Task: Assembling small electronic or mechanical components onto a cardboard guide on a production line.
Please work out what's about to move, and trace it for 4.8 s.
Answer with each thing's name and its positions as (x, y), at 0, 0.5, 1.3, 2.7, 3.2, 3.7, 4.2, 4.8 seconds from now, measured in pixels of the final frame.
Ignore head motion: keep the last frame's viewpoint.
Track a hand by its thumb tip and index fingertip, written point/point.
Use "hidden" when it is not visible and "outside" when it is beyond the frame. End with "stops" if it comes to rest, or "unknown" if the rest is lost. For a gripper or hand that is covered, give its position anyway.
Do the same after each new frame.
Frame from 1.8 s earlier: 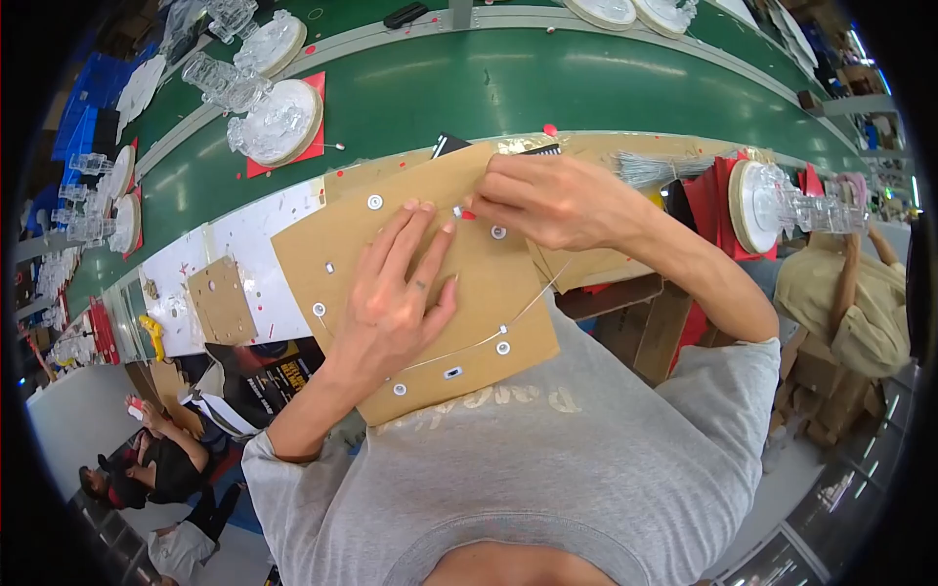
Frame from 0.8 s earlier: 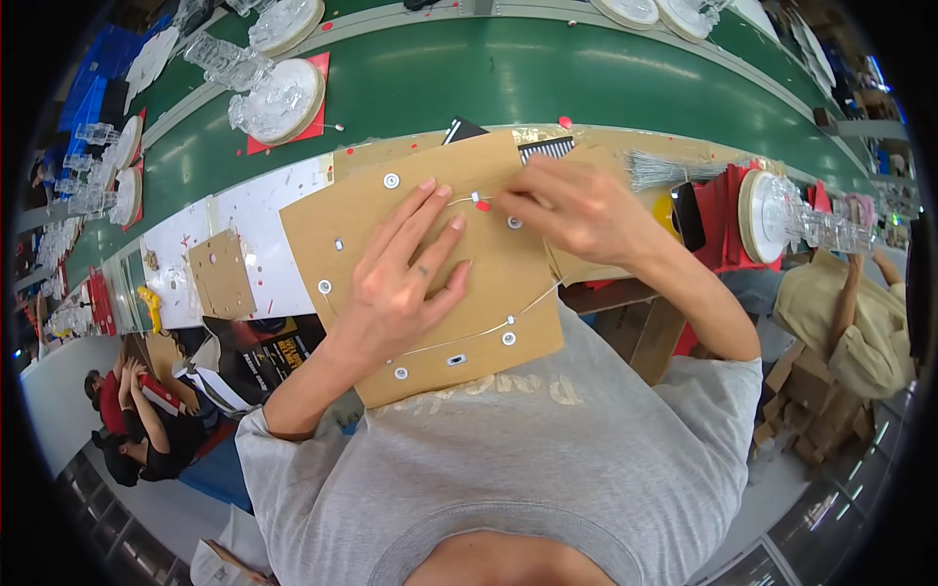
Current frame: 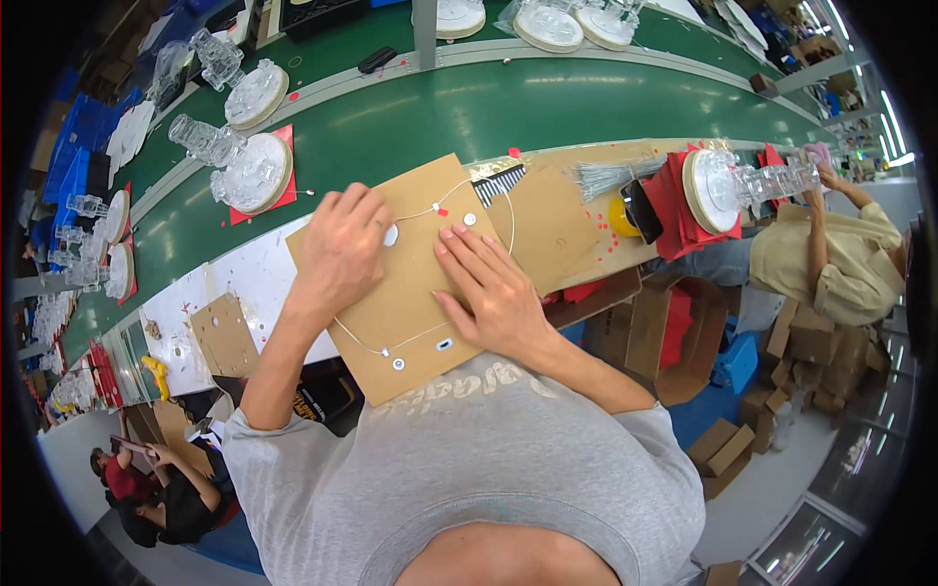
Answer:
brown-backed red sheet with punched holes: (407, 278) (417, 289) (406, 300) (401, 299) (400, 296) (408, 289) stops
left hand: (374, 235)/(381, 224) (341, 245)/(339, 249) (346, 274)/(343, 246) (342, 282)/(339, 254) (343, 293)/(336, 251) (332, 269)/(326, 265) (321, 270)/(319, 274) (318, 265)/(321, 268)
right hand: (444, 292)/(442, 245) (377, 250)/(362, 240) (380, 258)/(367, 255) (392, 265)/(361, 269) (395, 271)/(364, 265) (394, 265)/(371, 255) (385, 302)/(365, 264) (380, 298)/(356, 258)

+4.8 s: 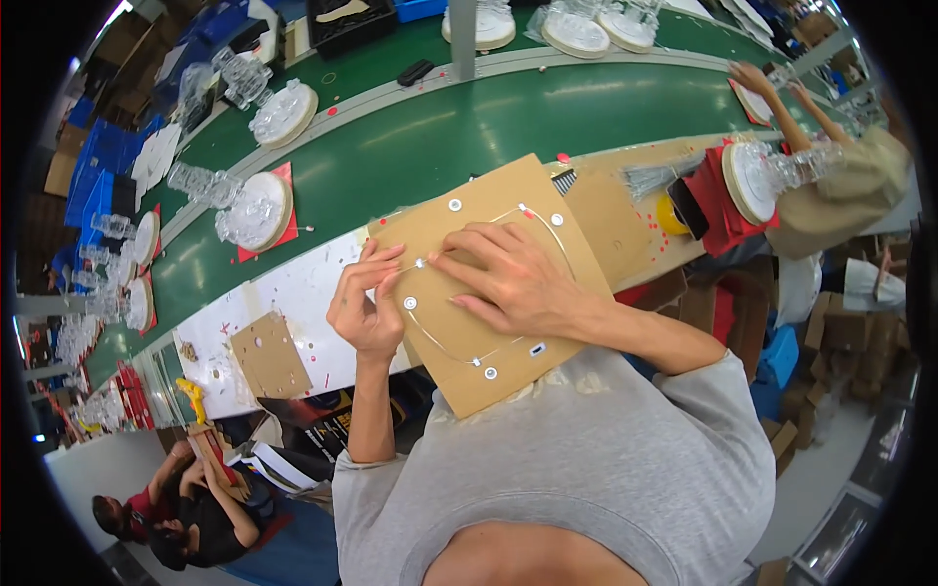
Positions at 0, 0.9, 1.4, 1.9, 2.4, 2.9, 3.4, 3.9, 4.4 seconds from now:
brown-backed red sheet with punched holes: (488, 286) (475, 271) (480, 253) (478, 314) (491, 297) stops
thin silver wire: (501, 349) (504, 337) (487, 300) (447, 368) (446, 343) (461, 354) (460, 358) (459, 363) (442, 350)
left hand: (391, 268)/(395, 271) (361, 266)/(369, 273) (407, 304)/(387, 283) (416, 285)/(392, 262) (399, 269)/(391, 280) (432, 265)/(436, 243) (444, 247)/(445, 231) (434, 262)/(444, 244) (420, 271)/(430, 246)
right hand: (463, 299)/(438, 257) (561, 294)/(551, 252) (431, 219)/(412, 166) (453, 225)/(436, 202) (472, 212)/(458, 200) (474, 216)/(464, 208) (476, 227)/(467, 220) (470, 239)/(466, 229) (462, 239)/(466, 229)

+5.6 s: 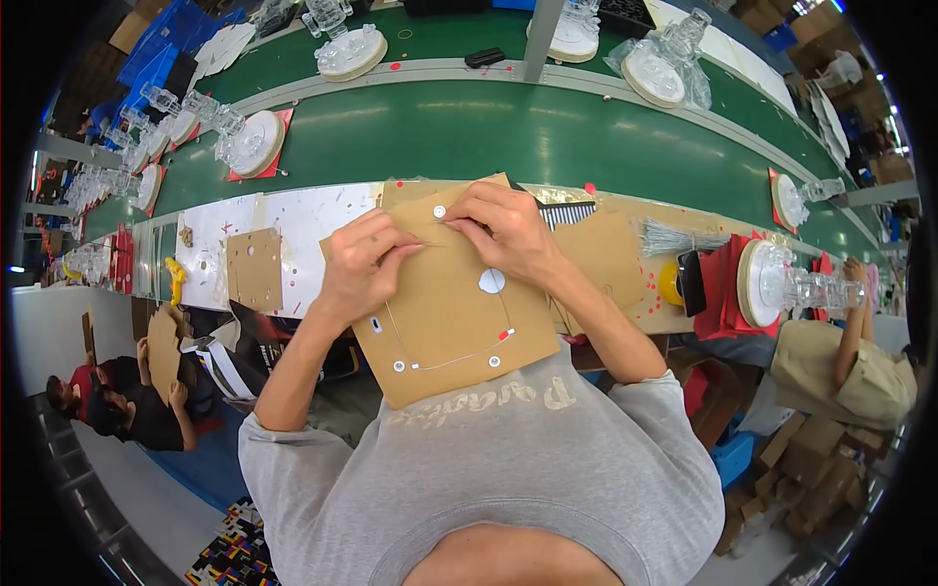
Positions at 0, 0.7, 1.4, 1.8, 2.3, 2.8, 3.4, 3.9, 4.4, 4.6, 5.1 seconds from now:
brown-backed red sheet with punched holes: (444, 293) (447, 290) (458, 310) (458, 309) (451, 289) (449, 292) (454, 289) (456, 277) (459, 277) (460, 256) (477, 261)
thin silver wire: (396, 330) (401, 328) (387, 315) (384, 313) (443, 349) (444, 348) (471, 343) (474, 340) (477, 337) (478, 315) (490, 319)
left hand: (410, 242)/(411, 240) (426, 237)/(425, 227) (409, 235)/(405, 227) (407, 237)/(408, 230) (430, 280)/(420, 236) (427, 258)/(429, 248) (438, 304)/(432, 248) (445, 299)/(429, 239) (438, 274)/(430, 225) (443, 262)/(430, 204) (471, 269)/(453, 206)
right hand: (454, 224)/(446, 217) (463, 227)/(453, 219) (429, 239)/(433, 232) (426, 233)/(427, 227) (418, 218)/(414, 217) (436, 198)/(433, 194) (454, 231)/(454, 221) (454, 235)/(469, 219) (455, 222)/(455, 213) (467, 193)/(483, 187) (482, 204)/(484, 217)

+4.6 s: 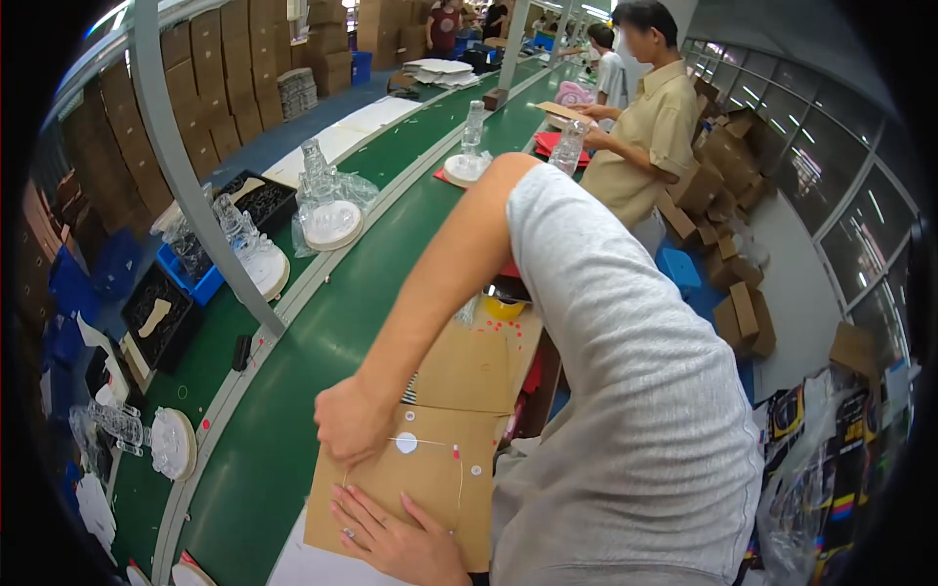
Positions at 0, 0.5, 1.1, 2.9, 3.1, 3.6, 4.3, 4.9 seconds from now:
brown-backed red sheet with punched holes: (403, 486) (416, 480) (422, 484) (318, 478) (244, 411) (318, 395) (308, 414) (308, 414)
thin silver wire: (460, 491) (468, 482) (471, 484) (282, 533) hidden hidden hidden hidden
clear tower lamp with round white base: hidden hidden hidden hidden (320, 422) (333, 333) (299, 378) (299, 378)
clear tower lamp with round white base: (154, 437) (154, 437) (154, 437) (154, 437) (154, 437) (155, 441) (194, 517) (486, 422)
left hand: (402, 501)/(349, 488) (418, 483)/(359, 472) (430, 477)/(371, 465) outside (126, 555)/(122, 540) (110, 405)/(96, 434) unknown
right hand: (352, 452)/(352, 437) (367, 446)/(378, 450) (374, 441)/(397, 441) (363, 479)/(325, 459) (300, 410)/(270, 395) (334, 352)/(322, 346) (269, 441)/(282, 465) (473, 350)/(444, 364)

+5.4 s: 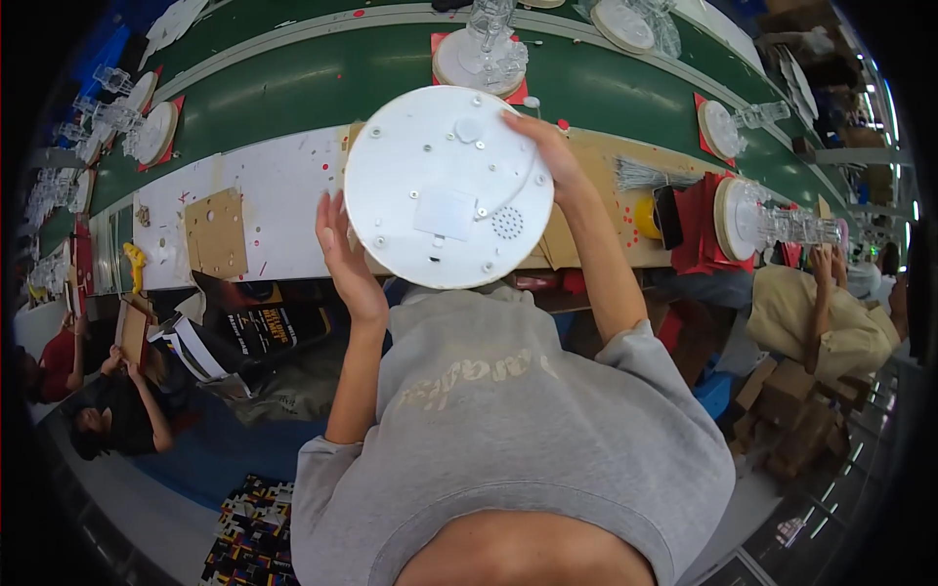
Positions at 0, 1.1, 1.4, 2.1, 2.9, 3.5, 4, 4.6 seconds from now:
clear tower lamp with round white base: (448, 188) (440, 163) (445, 155) (407, 153) (446, 155) (440, 161) (430, 156) (428, 150)
brown-backed red sheet with punched holes: (569, 203) (569, 203) (569, 203) (569, 203) (565, 201) (563, 203) (657, 181) outside
left hand: (337, 224)/(343, 195) (293, 399)/(278, 382) (308, 248)/(322, 225) (309, 233)/(303, 235) (317, 219)/(335, 243) (325, 216)/(339, 237) (335, 215)/(350, 240) (369, 220)/(383, 245)
right hand: (504, 116)/(482, 122) (351, 303)/(332, 273) (379, 265)/(380, 239) (365, 261)/(367, 244) (525, 249)/(561, 221) (532, 254)/(554, 219) (715, 190)/(714, 180) unknown

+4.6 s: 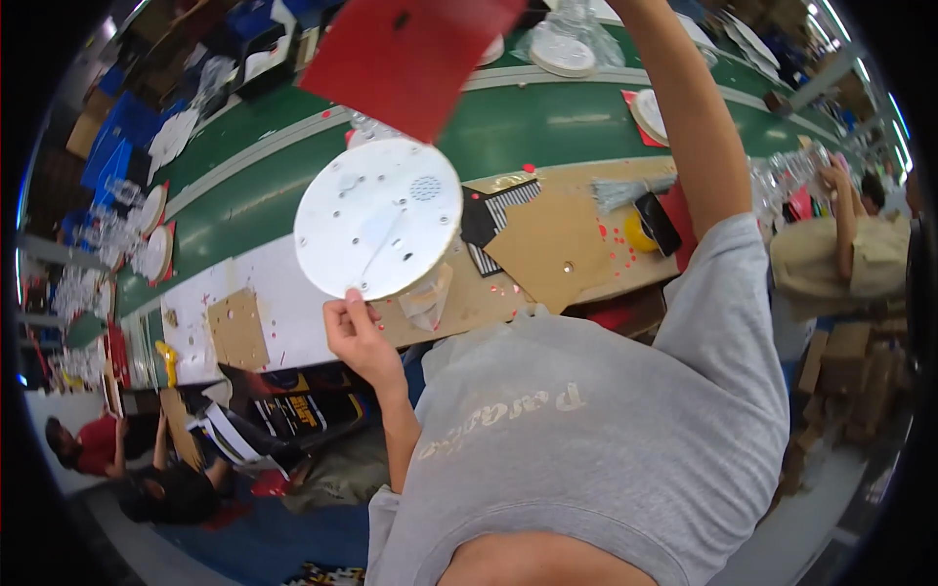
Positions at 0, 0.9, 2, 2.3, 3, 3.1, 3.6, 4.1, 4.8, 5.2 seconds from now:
clear tower lamp with round white base: (380, 221) (365, 175) hidden hidden hidden hidden hidden hidden hidden hidden
brown-backed red sheet with punched holes: (410, 51) (399, 225) (383, 235) (385, 241) (384, 261) (386, 262) (385, 259) (381, 252) (383, 226) (383, 227)
left hand: (343, 291)/(360, 312) (349, 305)/(355, 291) (340, 325)/(347, 305) (327, 314)/(347, 307) (334, 285)/(321, 265) (334, 285)/(322, 267) (317, 271)/(313, 255) (318, 261)/(301, 249) (406, 304)/(390, 243) (416, 297)/(409, 247)
right hand: outside (461, 200)/(458, 170) (405, 277)/(366, 231) unknown

